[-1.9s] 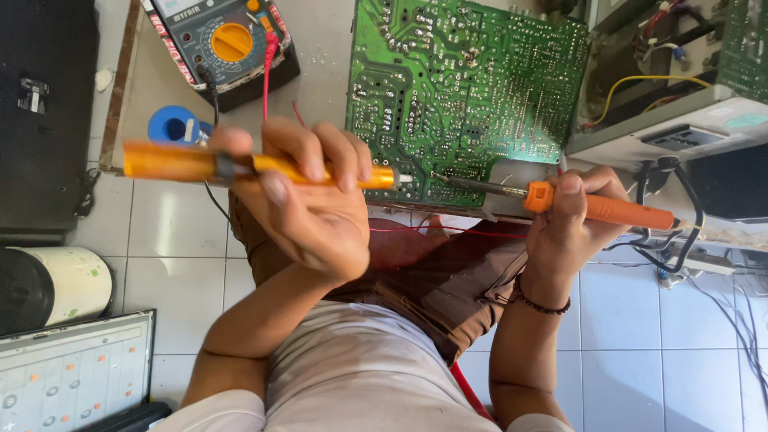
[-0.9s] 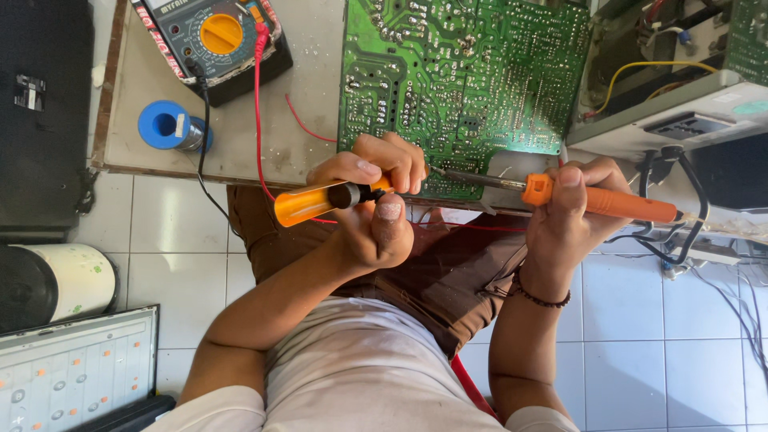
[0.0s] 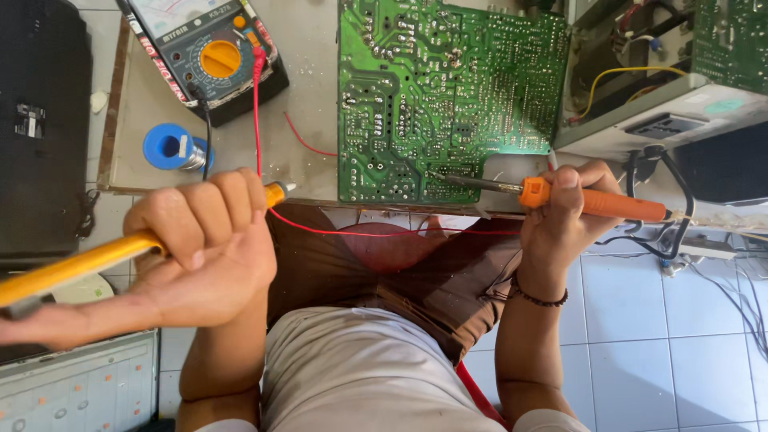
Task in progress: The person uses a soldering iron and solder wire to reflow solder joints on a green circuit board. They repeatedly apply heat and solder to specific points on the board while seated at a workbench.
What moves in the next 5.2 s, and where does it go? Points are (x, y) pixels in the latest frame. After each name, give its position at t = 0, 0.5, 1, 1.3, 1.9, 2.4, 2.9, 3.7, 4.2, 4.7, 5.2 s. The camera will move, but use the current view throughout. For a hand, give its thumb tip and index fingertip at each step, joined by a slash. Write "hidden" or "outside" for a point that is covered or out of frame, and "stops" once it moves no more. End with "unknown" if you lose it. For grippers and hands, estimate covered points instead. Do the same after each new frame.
orange soldering iron: (548, 194) (547, 195) (555, 185) (472, 194) (427, 210) (526, 206) (555, 172) (561, 182) (559, 178) (567, 194) (582, 155)
yellow-orange desoldering pump: (138, 245) (121, 192) (162, 173) (205, 195) (242, 213) (153, 177) (288, 119) (307, 139) (308, 136) (328, 116) (331, 104)
left hand: (55, 342)/(186, 256) (69, 190)/(119, 195) (113, 160)/(128, 169) (164, 185)/(178, 193) (198, 207)/(215, 217) (80, 170)/(125, 168) (323, 123)/(313, 100) (356, 143)/(339, 112) (341, 137)/(332, 111) (322, 122)/(319, 57) (206, 188)/(165, 105)
right hand: (568, 172)/(570, 198) (569, 172)/(572, 197) (586, 197)/(584, 188) (459, 225)/(451, 230) (380, 254)/(404, 253) (602, 293)/(555, 207) (579, 155)/(586, 174) (647, 160)/(582, 183) (634, 154)/(584, 178) (654, 187)/(590, 195) (591, 194)/(605, 179)

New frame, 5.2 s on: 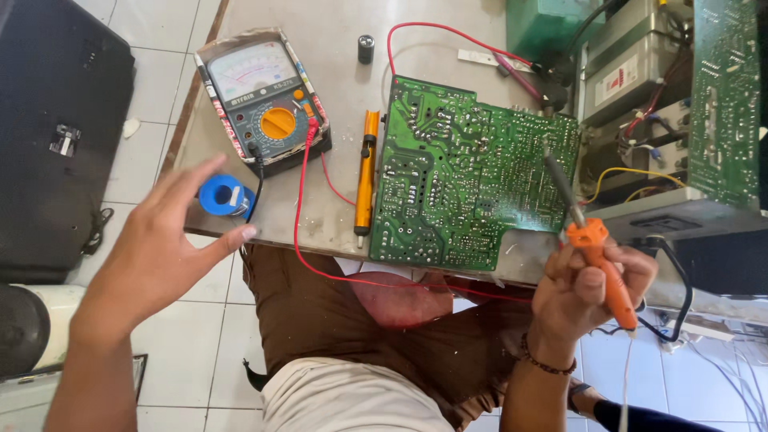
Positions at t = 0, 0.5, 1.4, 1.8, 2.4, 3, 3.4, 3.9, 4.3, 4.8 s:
orange soldering iron: (589, 239) (590, 233) (513, 261) (535, 251) (577, 268) (563, 270) (560, 271) stops
blue solder wire spool: (226, 197) (242, 207) (389, 295) (385, 289) (393, 267) (401, 265) stops
left hand: (249, 233)/(226, 157) (276, 220)/(234, 185) (423, 295)/(433, 282) (426, 273)/(429, 262) (422, 251)/(421, 250) stops
right hand: (598, 275)/(609, 261) (561, 290)/(574, 276) (464, 292)/(478, 313) (502, 313)/(518, 294) (625, 278)/(604, 270) (612, 265)/(575, 273) (606, 269)/(571, 272) (599, 261)/(574, 276) (596, 261)/(569, 270) (598, 258)/(570, 270)

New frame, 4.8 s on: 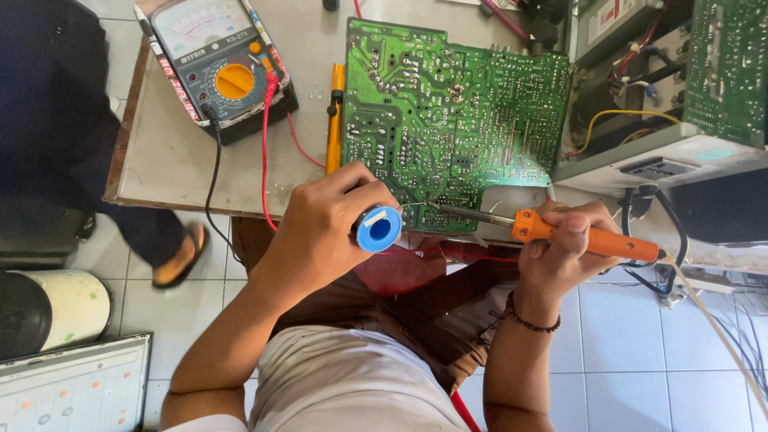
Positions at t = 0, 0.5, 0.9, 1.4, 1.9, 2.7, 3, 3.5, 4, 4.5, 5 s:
blue solder wire spool: (377, 227) (372, 228) (334, 199) (321, 222) (343, 208) (372, 259) (365, 254) (366, 266) (367, 251) (382, 246) (387, 243)
left hand: (389, 215)/(392, 211) (400, 227)/(396, 214) (377, 223)/(349, 182) (363, 240)/(339, 207) (384, 217)/(351, 187) (398, 236)/(393, 244) (401, 233)/(401, 214) (394, 225)/(387, 234) (392, 219)/(376, 227) (405, 212)/(382, 225) (407, 209)/(388, 223)

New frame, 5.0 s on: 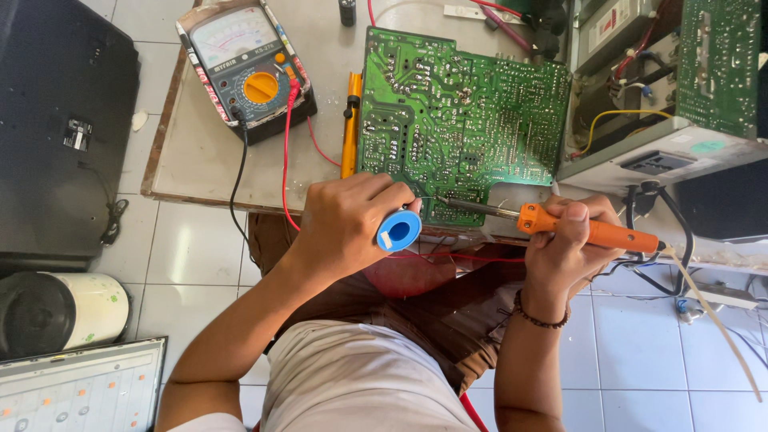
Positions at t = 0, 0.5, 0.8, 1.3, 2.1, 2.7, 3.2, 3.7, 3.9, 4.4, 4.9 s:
orange soldering iron: (546, 222) (545, 223) (545, 221) (544, 223) (544, 219) (547, 216) (549, 215) (547, 205) (549, 196) (542, 198) (576, 210)
blue solder wire spool: (397, 229) (396, 229) (398, 228) (337, 214) (306, 182) (311, 180) (316, 193) (357, 255) (420, 282) (463, 262) (436, 234)
left hand: (416, 198)/(398, 210) (416, 197)/(396, 211) (419, 197)/(400, 208) (377, 191)/(367, 186) (345, 153)/(340, 152) (349, 156)/(347, 155) (358, 173)/(345, 159) (371, 213)/(384, 213) (459, 253)/(462, 253) (498, 242)/(505, 231) (459, 210)/(458, 216)
right hand: (580, 204)/(556, 221) (579, 206)/(556, 225) (575, 205)/(556, 220) (574, 206)/(558, 226) (573, 201)/(565, 219) (575, 197)/(564, 217) (582, 197)/(575, 219) (556, 245)/(568, 221) (545, 231)/(561, 212) (501, 226)/(532, 226) (657, 265)/(603, 208)

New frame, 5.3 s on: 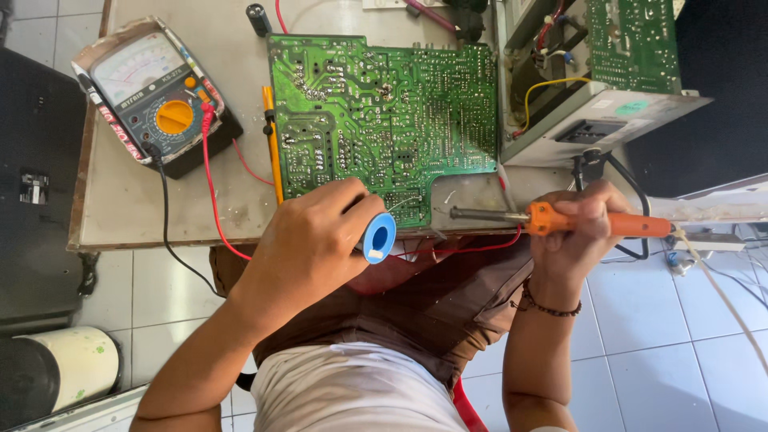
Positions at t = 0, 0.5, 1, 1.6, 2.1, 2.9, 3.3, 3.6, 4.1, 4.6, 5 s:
orange soldering iron: (552, 220) (540, 213) (536, 212) stops
blue solder wire spool: (376, 238) (381, 236) (380, 234) (382, 234) (387, 236) (395, 237) (397, 238) (399, 237) (396, 234) (365, 322) (273, 314)
left hand: (360, 226)/(366, 224) (356, 221)/(367, 223) (359, 224)/(369, 223) (358, 221)/(368, 223) (364, 227)/(373, 222) (378, 227)/(376, 227) (378, 227)/(378, 227) (383, 229)/(380, 226) (379, 224)/(376, 225) (402, 293)/(390, 293) (295, 307)/(289, 308)
right hand: (569, 208)/(577, 229) (575, 185)/(554, 214) (558, 190)/(546, 211) (556, 188)/(552, 218) (555, 189)/(552, 219) (556, 191)/(550, 219) (557, 188)/(552, 218) (558, 190)/(549, 217) (556, 189)/(550, 219) (551, 189)/(551, 219) (561, 192)/(554, 217)

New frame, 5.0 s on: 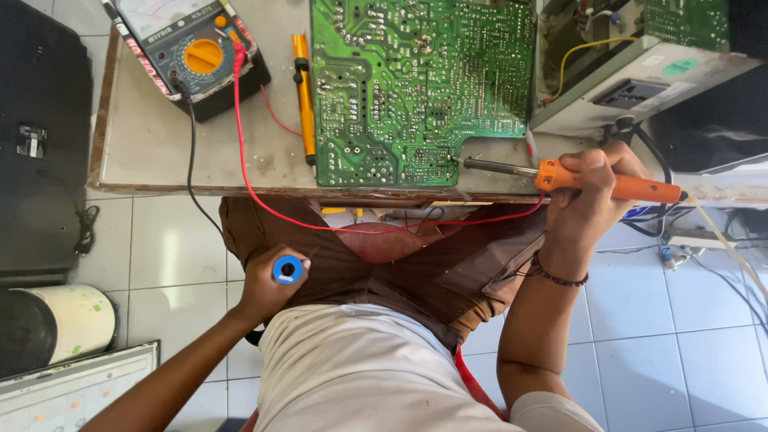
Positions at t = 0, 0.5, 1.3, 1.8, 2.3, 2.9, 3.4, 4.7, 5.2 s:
orange soldering iron: (564, 178) (565, 172) (531, 179) (516, 178) (513, 178) stops
blue solder wire spool: (287, 269) (278, 260) stops
left hand: (309, 264)/(303, 265) (298, 253)/(294, 256) stops
right hand: (595, 154)/(582, 181) (597, 151)/(582, 173) (551, 171)/(549, 170) (522, 179)/(532, 168) (523, 178)/(529, 166) (521, 177)/(527, 165) (520, 179)/(528, 167) (516, 173)/(522, 169) (513, 173)/(520, 165)

